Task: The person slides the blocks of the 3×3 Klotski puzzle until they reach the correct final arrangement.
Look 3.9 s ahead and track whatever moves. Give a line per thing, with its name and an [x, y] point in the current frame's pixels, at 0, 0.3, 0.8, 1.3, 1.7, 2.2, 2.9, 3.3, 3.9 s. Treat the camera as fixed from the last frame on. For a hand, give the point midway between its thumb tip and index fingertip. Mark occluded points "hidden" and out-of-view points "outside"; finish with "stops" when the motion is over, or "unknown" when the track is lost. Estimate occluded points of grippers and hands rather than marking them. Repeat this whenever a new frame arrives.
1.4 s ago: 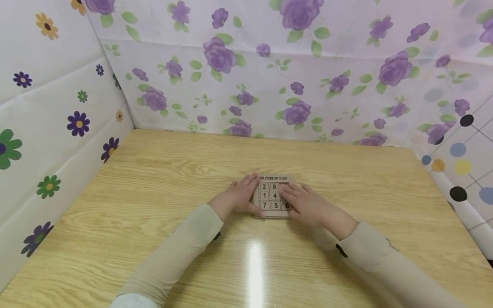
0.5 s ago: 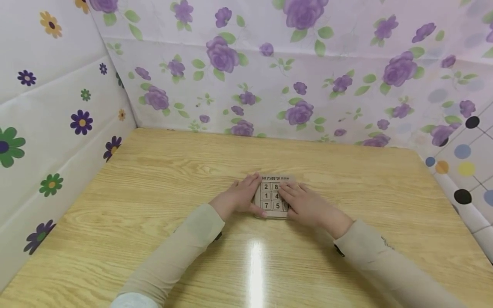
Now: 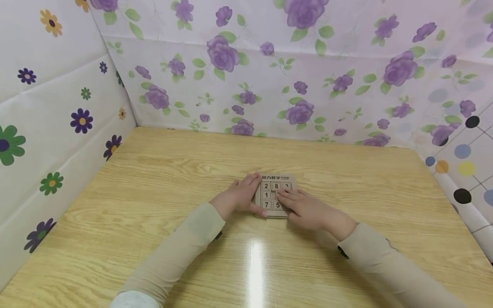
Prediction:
wooden number 3 tile: [287, 186] [287, 186] [287, 186] [287, 186] [287, 186] [282, 186] [277, 186] stops
wooden number 8 tile: [277, 186] [277, 186] [276, 186] [276, 194] stops

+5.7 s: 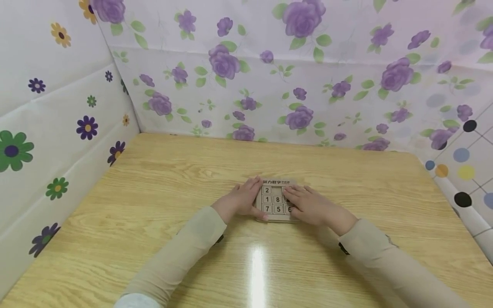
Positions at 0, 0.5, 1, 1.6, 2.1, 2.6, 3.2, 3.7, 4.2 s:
wooden number 2 tile: [267, 190] [267, 189] [277, 190] stops
wooden number 8 tile: [278, 199] [278, 199] [278, 199] [278, 199] [278, 199] [278, 199] [274, 200] [268, 199] [267, 199]
right hand: [282, 198] [267, 198] [276, 198] [268, 206] [269, 198] [286, 205] [274, 208] [272, 207] [282, 209]

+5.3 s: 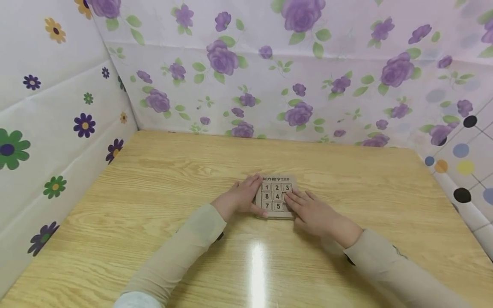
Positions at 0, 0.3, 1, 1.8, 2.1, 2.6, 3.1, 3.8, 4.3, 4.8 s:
wooden number 4 tile: [277, 196] [277, 196] [277, 196] [277, 196] [277, 196] [277, 196] [277, 196] [272, 196] [267, 196] [267, 196]
wooden number 7 tile: [267, 206] [267, 206] [267, 206] [270, 206] [278, 206] hidden hidden hidden [278, 206] [278, 206]
wooden number 8 tile: [267, 196] [267, 196] [267, 196] [267, 196] [267, 196] [267, 197] [267, 206] stops
right hand: [285, 205] [283, 206] [287, 213] [273, 213] [280, 213] [269, 205] [269, 214] [272, 208] [274, 206] [289, 207]

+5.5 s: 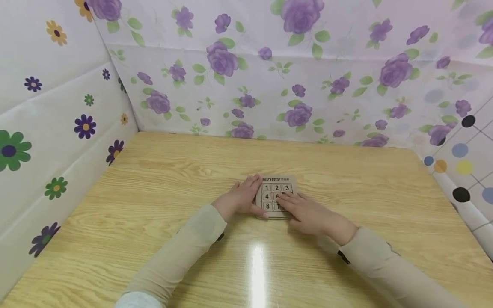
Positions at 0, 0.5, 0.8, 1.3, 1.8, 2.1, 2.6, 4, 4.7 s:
wooden number 4 tile: [267, 196] [267, 196] [267, 196] [267, 196] [267, 196] [267, 196] [267, 196] [267, 199] [267, 206]
wooden number 7 tile: [278, 206] [278, 206] [278, 206] [279, 206] [285, 206] [288, 206] hidden hidden hidden
wooden number 8 tile: [267, 206] [267, 206] [267, 206] [267, 206] [267, 206] [267, 206] [269, 206] hidden [278, 206]
right hand: [280, 207] [289, 214] [289, 209] [282, 211] [285, 214] [290, 214] [272, 214] [272, 208] [278, 207]

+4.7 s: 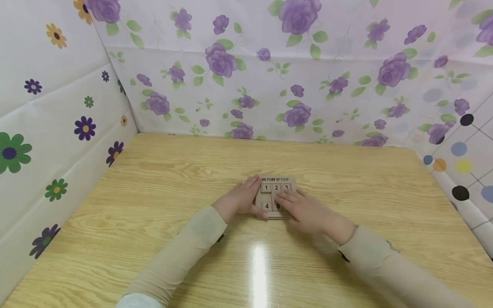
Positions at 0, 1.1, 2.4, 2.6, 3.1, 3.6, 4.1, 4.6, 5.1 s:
wooden number 5 tile: [288, 196] [288, 196] [288, 196] [288, 196] [288, 196] [287, 197] [288, 206] stops
wooden number 7 tile: hidden hidden [288, 206] [287, 206] [278, 206] stops
wooden number 8 tile: [277, 206] [276, 201] [277, 196] [277, 196] [277, 196] [277, 196] [277, 196] [278, 196] [282, 197]
right hand: [277, 207] [274, 209] [289, 211] [289, 214] [281, 215] [287, 204] [288, 213] [282, 208] [279, 203]

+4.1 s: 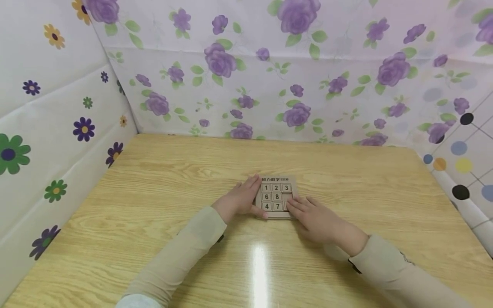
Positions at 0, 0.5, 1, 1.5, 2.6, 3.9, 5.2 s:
wooden number 6 tile: [267, 197] [267, 197] [267, 197] [267, 197] [277, 196] stops
wooden number 7 tile: [278, 206] [278, 206] [278, 206] [278, 206] [278, 206] [277, 206] [267, 206]
wooden number 8 tile: [277, 197] [277, 196] [282, 197] [288, 197] hidden [288, 196] [288, 196]
right hand: [288, 213] [282, 208] [279, 203] [286, 203] [277, 205] [278, 212] [281, 211]

